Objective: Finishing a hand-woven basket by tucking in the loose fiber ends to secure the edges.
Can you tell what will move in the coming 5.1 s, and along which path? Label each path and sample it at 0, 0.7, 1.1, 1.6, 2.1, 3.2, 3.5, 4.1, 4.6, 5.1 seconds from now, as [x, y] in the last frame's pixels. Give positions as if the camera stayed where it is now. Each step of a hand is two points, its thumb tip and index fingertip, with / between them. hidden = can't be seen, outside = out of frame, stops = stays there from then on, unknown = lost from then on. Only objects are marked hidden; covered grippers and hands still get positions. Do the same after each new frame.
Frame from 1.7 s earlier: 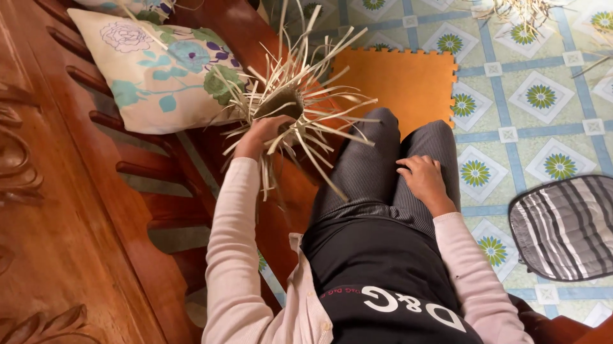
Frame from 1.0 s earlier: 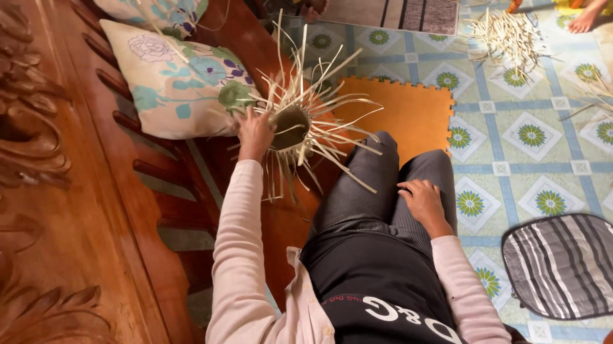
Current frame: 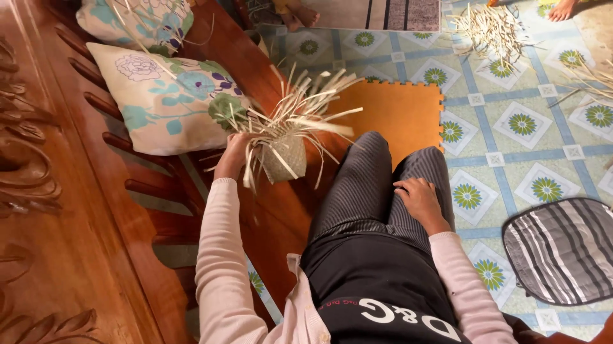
woven straw basket with loose fiber ends: [282, 148] [288, 149] [292, 141] [297, 141] [308, 110] [398, 191] [394, 194] [405, 198] stops
left hand: [258, 151]/[265, 137] [272, 149]/[269, 137] [279, 139]/[277, 129] [308, 168]/[306, 162] [299, 122]/[299, 118] [363, 178]/[358, 160] [380, 235]/[392, 232] [381, 198]/[381, 195] [377, 197]/[377, 194] [386, 196]/[388, 197]
right hand: [397, 187]/[397, 186] [397, 189]/[397, 187] [397, 190]/[397, 188] [397, 191]/[396, 187] [398, 190]/[396, 188] [411, 187]/[410, 175] [400, 194]/[401, 182] [429, 202]/[433, 176] [451, 210]/[458, 180] [459, 200]/[465, 183]

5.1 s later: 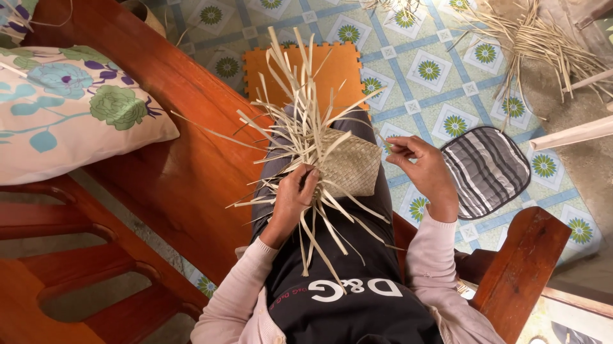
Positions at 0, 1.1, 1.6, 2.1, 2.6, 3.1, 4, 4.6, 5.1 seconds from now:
woven straw basket with loose fiber ends: [339, 164] [338, 161] [338, 159] [339, 166] [327, 159] [326, 160] [324, 167] [328, 167] [330, 163]
left hand: [317, 170]/[321, 170] [322, 178]/[322, 180] [322, 179]/[314, 175] [326, 186]/[326, 176] [304, 159]/[298, 155] [282, 210]/[285, 221] [292, 207]/[296, 202] [314, 182]/[313, 189] [308, 171]/[306, 172]
right hand: [386, 158]/[388, 141] [323, 187]/[324, 183] [324, 183]/[317, 169] [395, 211]/[394, 197] [327, 180]/[322, 168] [325, 179]/[317, 181] [335, 193]/[328, 194] [334, 193]/[328, 197] [337, 189]/[331, 192]

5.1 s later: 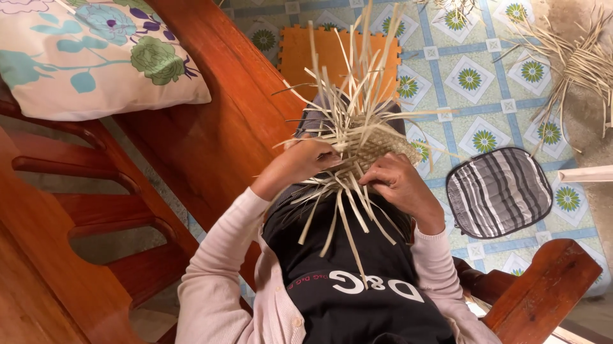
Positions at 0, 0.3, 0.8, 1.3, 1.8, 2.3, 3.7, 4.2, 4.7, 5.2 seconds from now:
left hand: [341, 160]/[338, 160] [340, 162]/[346, 161] [356, 161]/[358, 159] [354, 168]/[361, 166] [362, 161]/[362, 164] [362, 161]/[358, 154] [352, 158]/[355, 163] [355, 158]/[355, 138] [356, 154]/[349, 173] [360, 164]/[357, 160]
right hand: [367, 182]/[362, 185] [366, 182]/[359, 184] [357, 159]/[364, 145] [362, 179]/[360, 174] [362, 171]/[364, 167] [359, 165]/[357, 150] [353, 165]/[351, 159] [358, 150]/[358, 148] [357, 169]/[356, 167] [356, 152]/[359, 148]

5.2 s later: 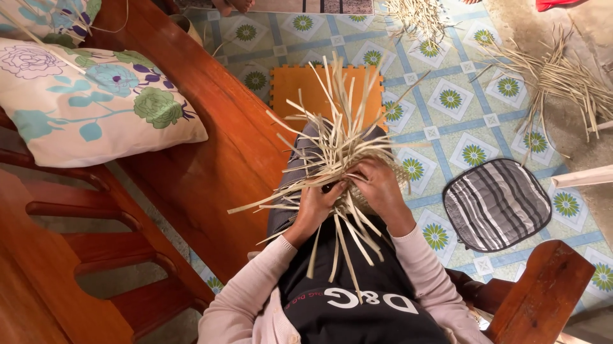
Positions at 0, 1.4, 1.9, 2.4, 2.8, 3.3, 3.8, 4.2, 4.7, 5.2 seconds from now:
left hand: [346, 187]/[344, 183] [346, 179]/[343, 183] [337, 192]/[330, 193] [340, 189]/[339, 189] [345, 182]/[339, 183] [343, 187]/[345, 185] [349, 185]/[350, 181] stops
right hand: [343, 176]/[345, 172] [340, 192]/[341, 180] [351, 188]/[339, 183] [340, 187]/[340, 184] [341, 180]/[341, 178] [339, 181]/[348, 180] [348, 182]/[344, 180] [344, 180]/[347, 175] [352, 178]/[348, 174] [352, 191]/[348, 187]

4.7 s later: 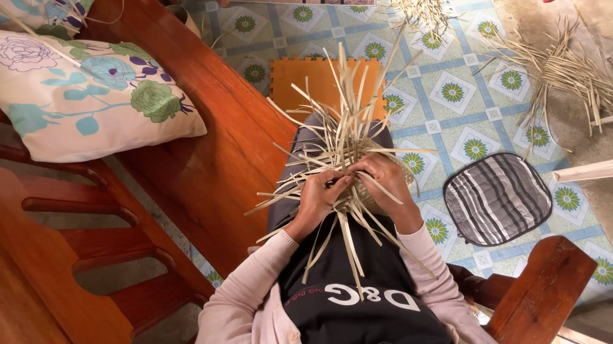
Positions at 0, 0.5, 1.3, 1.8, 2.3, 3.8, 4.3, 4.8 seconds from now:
left hand: [352, 177]/[350, 175] [355, 174]/[353, 176] [353, 182]/[348, 176] [344, 166]/[345, 183] [345, 176]/[340, 179] [346, 176]/[347, 174] [344, 175]/[347, 180] [357, 177]/[355, 175]
right hand: [354, 172]/[349, 168] [353, 186]/[349, 182] [354, 181]/[351, 174] [349, 192]/[348, 175] [354, 185]/[344, 171] [349, 169]/[343, 167] [364, 183]/[351, 176] [352, 163]/[357, 159]

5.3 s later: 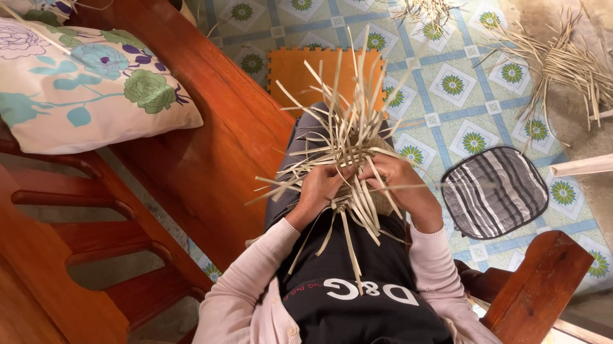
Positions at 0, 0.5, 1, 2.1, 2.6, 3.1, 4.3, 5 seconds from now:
woven straw basket with loose fiber ends: [362, 174] [360, 168] [347, 156] [344, 162] [343, 158] [347, 164] stops
left hand: [354, 169]/[349, 179] [364, 168]/[358, 167] [347, 166]/[345, 160] [318, 166]/[316, 166] [323, 160]/[320, 158] [335, 163]/[337, 166] [329, 164]/[330, 159] [333, 166]/[333, 163]
right hand: [362, 179]/[356, 179] [359, 178]/[360, 163] [352, 170]/[349, 151] [343, 171]/[334, 155] [359, 157]/[351, 147] [336, 165]/[336, 160] [341, 162]/[338, 162] [343, 169]/[336, 167]

